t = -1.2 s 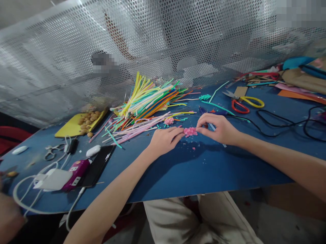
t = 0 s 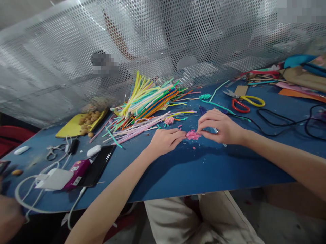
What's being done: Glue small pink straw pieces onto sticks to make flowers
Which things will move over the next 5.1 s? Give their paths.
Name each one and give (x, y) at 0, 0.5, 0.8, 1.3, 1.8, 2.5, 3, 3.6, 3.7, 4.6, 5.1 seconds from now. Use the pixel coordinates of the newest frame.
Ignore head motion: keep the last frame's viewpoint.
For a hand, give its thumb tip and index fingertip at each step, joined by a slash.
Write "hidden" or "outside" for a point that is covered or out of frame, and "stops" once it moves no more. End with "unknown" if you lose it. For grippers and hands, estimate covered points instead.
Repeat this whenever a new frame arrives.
pink straw flower on a stick: (193, 136) (191, 132) (191, 132) (190, 132) (182, 126) (185, 125) (185, 147) (186, 146) (186, 146) (187, 146) (188, 148)
dark blue hot glue gun: (203, 110) (203, 110) (203, 110) (203, 110) (203, 110) (208, 113) (215, 110) (211, 121) (210, 121) (210, 120) (211, 107)
left hand: (184, 138)/(186, 136) (182, 135)/(183, 134) (181, 133)/(181, 135) (183, 136)/(183, 132) (179, 134)/(176, 135) (177, 128)/(177, 127) (181, 134)/(182, 130) (180, 132)/(180, 127) (180, 132)/(180, 128) (181, 133)/(181, 129) (181, 133)/(183, 131)
right hand: (201, 133)/(200, 133) (213, 111)/(211, 113) (200, 130)/(200, 128) (198, 132)/(199, 132) (206, 118)/(204, 118) (215, 116)/(210, 111) (213, 118)/(213, 121) (210, 130)/(212, 132) (210, 130)/(212, 132) (206, 128)/(213, 131) (213, 115)/(211, 100)

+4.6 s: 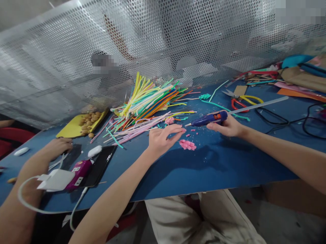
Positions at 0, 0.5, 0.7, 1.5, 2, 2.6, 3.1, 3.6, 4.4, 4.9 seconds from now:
pink straw flower on a stick: (187, 145) (189, 147) (192, 152) (193, 160) (195, 161) (191, 134) (191, 132) (190, 128) (193, 130) (193, 130)
dark blue hot glue gun: (210, 119) (211, 107) (209, 110) stops
small pink straw piece: (185, 129) (187, 130) (189, 134) (192, 140) (192, 139) (200, 117) (199, 124) (198, 126) (198, 129) (199, 129)
left hand: (182, 132)/(182, 128) (182, 133)/(183, 130) (184, 136)/(186, 133) (190, 144)/(187, 140) (190, 144)/(188, 140) (184, 136)/(185, 135) (182, 134)/(184, 131) (179, 132)/(184, 125) (179, 133)/(187, 127) (179, 132)/(186, 127)
right hand: (206, 127)/(213, 130) (213, 115)/(211, 100) (207, 117)/(201, 112) (195, 142)/(192, 141) (195, 139)/(195, 140) (203, 119)/(203, 118) (204, 123)/(201, 125) (203, 128)/(201, 119) (203, 132)/(200, 130) (203, 133)/(202, 126)

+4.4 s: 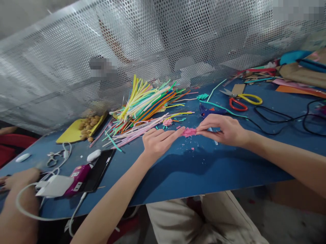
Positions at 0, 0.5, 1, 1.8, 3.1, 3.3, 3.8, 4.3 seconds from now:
pink straw flower on a stick: (190, 132) (189, 131) (189, 132) (190, 132) (179, 119) (181, 123) (183, 124) (184, 147)
dark blue hot glue gun: (206, 111) (206, 111) (206, 111) (206, 111) (206, 111) (206, 111) (206, 114) (206, 118)
left hand: (176, 135)/(184, 129) (176, 134)/(183, 129) (177, 134)/(183, 129) (176, 135)/(182, 130) (175, 127)/(174, 128) (179, 129)/(177, 129) (174, 125)/(174, 125) (169, 134)/(170, 133)
right hand: (199, 134)/(197, 132) (200, 134)/(198, 128) (200, 131)/(198, 119) (201, 131)/(204, 132) (208, 111)/(208, 111) (211, 109)/(211, 109) (213, 116)/(210, 110) (212, 121)/(210, 128)

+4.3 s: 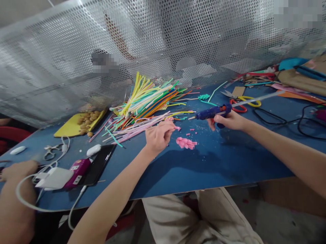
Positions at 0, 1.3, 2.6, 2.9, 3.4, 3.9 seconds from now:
pink straw flower on a stick: (186, 143) (191, 146) (190, 147) (196, 158) (202, 165) (202, 162)
dark blue hot glue gun: (213, 113) (212, 122) (212, 108) (213, 113) stops
small pink straw piece: (178, 128) (180, 128) (184, 130) (191, 138) (196, 141) (196, 141)
left hand: (172, 130)/(173, 129) (177, 130)/(176, 129) (178, 131)/(179, 130) (187, 139)/(186, 138) (192, 143)/(192, 140) (191, 141)/(192, 138)
right hand: (214, 120)/(211, 126) (210, 130)/(213, 137) (216, 115)/(213, 106) (207, 118)/(201, 119) (198, 140)/(196, 141) (196, 141)/(196, 142)

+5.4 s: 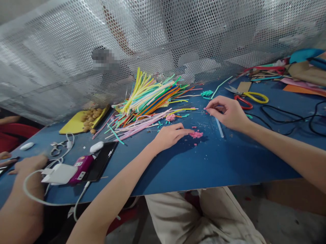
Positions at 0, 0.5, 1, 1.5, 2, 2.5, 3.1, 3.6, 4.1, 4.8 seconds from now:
pink straw flower on a stick: (196, 135) (195, 133) (194, 136) (190, 126) stops
small pink straw piece: (205, 109) (204, 111) (203, 113) (201, 115) (198, 121) (199, 126) (198, 127) (197, 126) (197, 124) (197, 123)
left hand: (186, 134)/(192, 132) (186, 134)/(189, 130) (186, 135)/(191, 131) (183, 128)/(184, 126) stops
right hand: (207, 110)/(207, 110) (208, 111)/(207, 111) (206, 113)/(205, 113) (206, 115)/(204, 116) (205, 123)/(200, 125) (204, 127)/(201, 126) (203, 127)/(202, 122) (202, 128)/(201, 119) (200, 127)/(199, 117) (201, 124)/(197, 123)

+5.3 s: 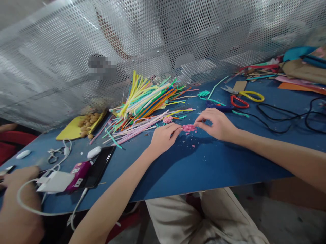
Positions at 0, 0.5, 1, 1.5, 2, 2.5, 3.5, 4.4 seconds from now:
pink straw flower on a stick: (189, 128) (190, 129) (189, 127) (188, 126) (183, 120) (185, 121) (190, 134) (183, 140)
left hand: (181, 129)/(182, 130) (181, 129)/(183, 130) (181, 128)/(182, 129) (180, 128)/(181, 129) (175, 124)/(177, 124) (176, 125)/(178, 126) (184, 135)/(183, 132) (178, 130)/(178, 128)
right hand: (195, 125)/(197, 126) (195, 123)/(197, 126) (195, 123)/(199, 127) (197, 121)/(199, 125) (203, 112)/(202, 115) (197, 120)/(195, 122) (192, 129)/(191, 131) (220, 109)/(217, 101)

